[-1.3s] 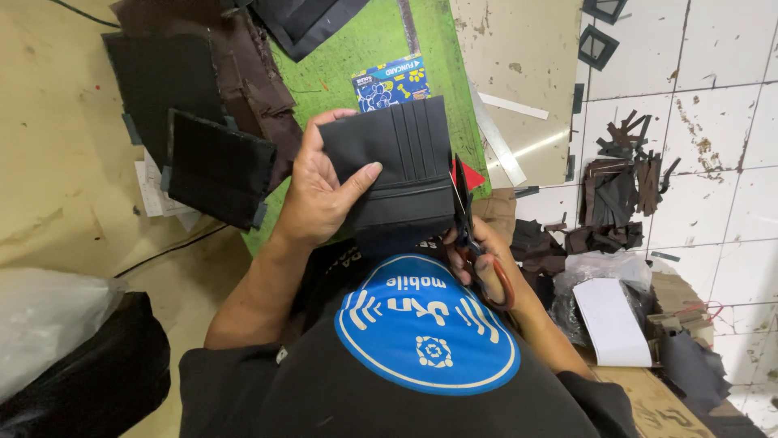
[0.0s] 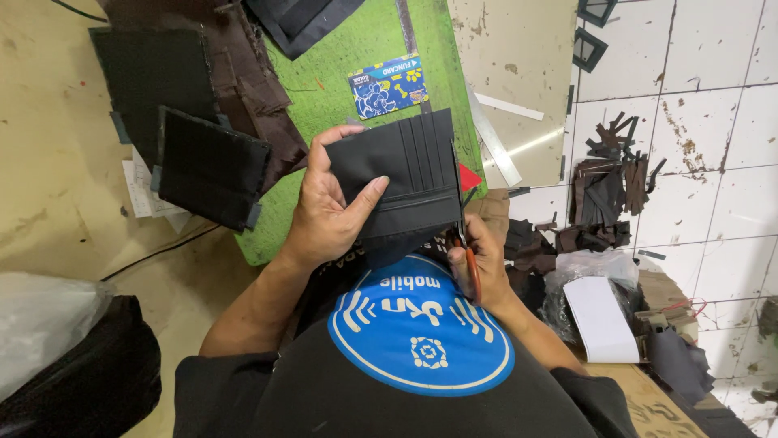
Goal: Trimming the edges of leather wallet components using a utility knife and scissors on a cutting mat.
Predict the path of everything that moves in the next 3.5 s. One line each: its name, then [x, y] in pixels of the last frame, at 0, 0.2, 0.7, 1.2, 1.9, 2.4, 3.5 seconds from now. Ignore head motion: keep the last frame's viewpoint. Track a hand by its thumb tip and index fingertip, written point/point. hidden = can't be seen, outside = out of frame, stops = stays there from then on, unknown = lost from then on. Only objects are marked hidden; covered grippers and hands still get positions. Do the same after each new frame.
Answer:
black leather wallet panel with card slots: [395, 180] [399, 182] [410, 196] [408, 198] [348, 175] hidden outside
orange-handled scissors: [466, 238] [468, 238] [473, 236] [471, 228] [549, 176] [547, 183] outside
left hand: [380, 182]/[357, 129] [383, 186]/[362, 131] [394, 195]/[376, 144] [393, 198]/[374, 146] [336, 171]/[283, 107] unknown
right hand: [453, 247]/[445, 234] [458, 247]/[447, 236] [468, 242]/[458, 240] [465, 238]/[452, 234] [520, 190]/[537, 172] [520, 203]/[552, 171] [510, 37]/outside

